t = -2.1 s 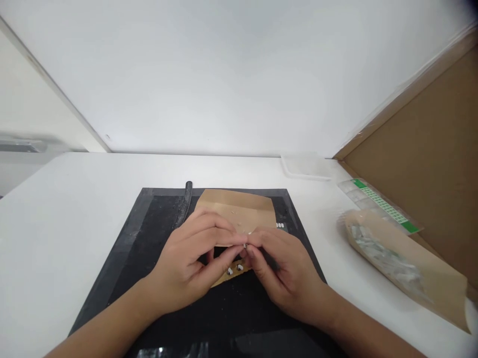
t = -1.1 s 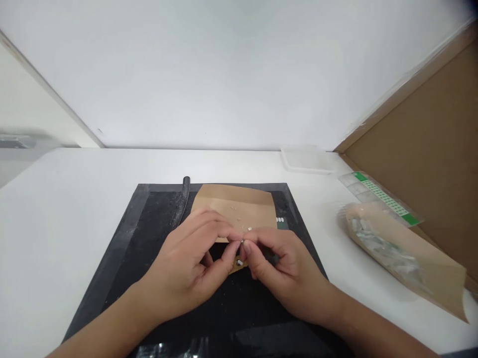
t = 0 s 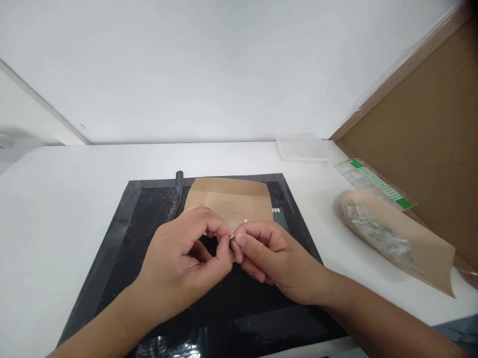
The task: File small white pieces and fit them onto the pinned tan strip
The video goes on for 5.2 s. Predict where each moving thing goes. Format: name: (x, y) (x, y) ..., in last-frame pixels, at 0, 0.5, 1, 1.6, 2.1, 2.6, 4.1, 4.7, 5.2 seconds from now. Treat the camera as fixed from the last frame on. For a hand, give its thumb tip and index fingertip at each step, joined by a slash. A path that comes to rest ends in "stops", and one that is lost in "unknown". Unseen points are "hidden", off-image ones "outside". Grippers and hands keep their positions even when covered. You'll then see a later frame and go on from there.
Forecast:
small white nail tip on metal pin: (232, 237) (234, 233) (232, 237) (232, 237) (231, 239) (230, 246) (232, 268) (234, 258) (235, 248)
left hand: (224, 238)/(230, 246) (228, 238)/(231, 241) (230, 236)/(233, 244) (230, 237)/(231, 245) (224, 241)/(228, 252) (225, 252)/(223, 255) (235, 260)/(229, 268) (215, 209)/(215, 213) (193, 197)/(202, 183)
right hand: (233, 237)/(240, 261) (232, 237)/(241, 260) (229, 243)/(238, 262) (231, 240)/(241, 264) (231, 243)/(238, 266) (233, 245)/(244, 272) (233, 277)/(229, 281) (232, 262)/(221, 261) (235, 249)/(227, 246)

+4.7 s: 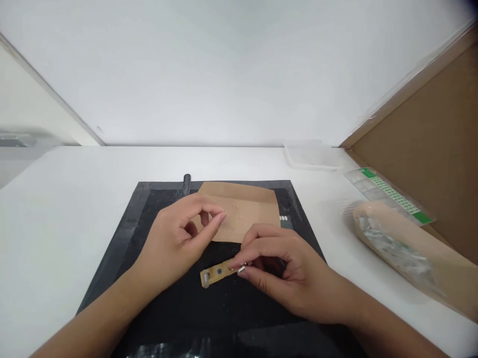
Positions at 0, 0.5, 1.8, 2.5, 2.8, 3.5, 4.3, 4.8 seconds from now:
small white nail tip on metal pin: (242, 268) (243, 258) (217, 270) (219, 271) (218, 273) stops
left hand: (223, 216)/(222, 220) (202, 202)/(211, 189) (204, 267)/(202, 244) (195, 288)/(195, 270) (197, 304)/(203, 272) (197, 287)/(210, 285) (201, 275)/(208, 288) (195, 276)/(203, 289)
right hand: (240, 272)/(228, 270) (243, 259)/(235, 255) (219, 271)/(218, 266) (222, 270)/(220, 271) stops

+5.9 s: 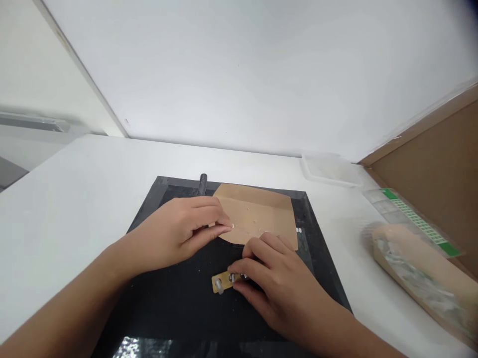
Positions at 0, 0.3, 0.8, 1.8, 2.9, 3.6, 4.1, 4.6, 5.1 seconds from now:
small white nail tip on metal pin: (231, 277) hidden hidden hidden hidden (242, 280) (242, 280) (242, 280) hidden
small greyish-white nail tip on metal pin: (219, 284) (219, 284) (218, 286) (215, 281) (239, 276) (258, 271) (261, 276) (262, 267) (261, 264)
left hand: (223, 227)/(227, 231) (225, 224)/(226, 228) (206, 253)/(222, 254) (206, 288)/(209, 281) (229, 280)/(232, 276) (249, 262)/(262, 268) (249, 264)/(260, 272) (247, 259)/(260, 266) (247, 260)/(259, 267)
right hand: (236, 281)/(233, 274) (219, 303)/(222, 273) (217, 291)/(221, 279) (220, 283)/(224, 288) (238, 290)/(248, 281) (256, 273)/(262, 268) (259, 275)/(269, 272) (265, 272)/(275, 280) (272, 272)/(272, 279)

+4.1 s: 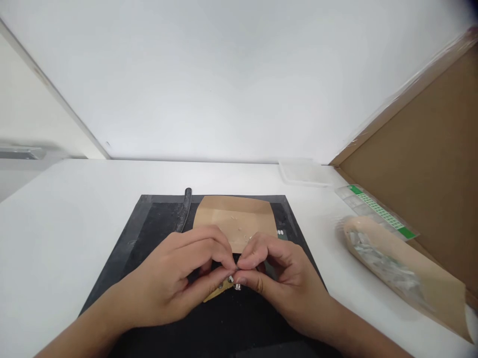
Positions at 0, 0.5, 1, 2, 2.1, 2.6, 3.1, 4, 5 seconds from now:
small greyish-white nail tip on metal pin: (237, 278) (237, 270) (237, 268) (234, 270) (233, 270) (238, 267) (241, 264) (242, 266) (206, 288)
left hand: (226, 269)/(234, 275) (224, 265)/(235, 269) (225, 266)/(235, 271) (219, 275)/(222, 278) (218, 274)/(220, 278) (219, 258)/(221, 268) (226, 262)/(241, 261) (228, 269)/(234, 267) (207, 228)/(215, 224)
right hand: (234, 278)/(244, 274) (240, 274)/(246, 280) (247, 274)/(246, 280) (249, 279)/(242, 288) (247, 280)/(241, 289) (237, 277)/(249, 277) (238, 275)/(250, 274) (236, 289)/(252, 273) (209, 289)/(213, 299)

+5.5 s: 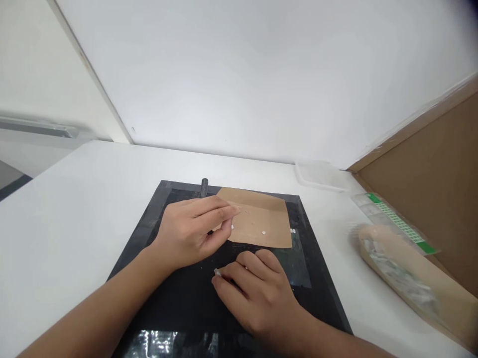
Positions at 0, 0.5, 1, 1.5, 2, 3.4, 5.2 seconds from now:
left hand: (226, 216)/(240, 212) (222, 214)/(233, 212) (221, 214)/(232, 213) (221, 215)/(230, 213) (224, 217)/(233, 213) (231, 232)/(235, 223) unknown
right hand: (225, 273)/(222, 282) (224, 282)/(222, 286) (219, 286)/(220, 267) (219, 279)/(223, 267) (236, 271)/(240, 259) (309, 209)/(304, 214) (402, 235)/(395, 230)

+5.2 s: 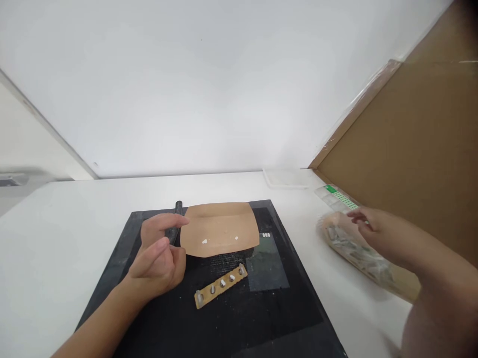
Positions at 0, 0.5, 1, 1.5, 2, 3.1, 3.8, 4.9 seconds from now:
black nail file: (178, 211) (178, 211) (178, 211) (178, 211) (178, 211) (178, 211) (178, 211) (171, 235)
tiny translucent piece: hidden hidden hidden hidden (355, 227) (227, 245) (227, 239) (245, 221)

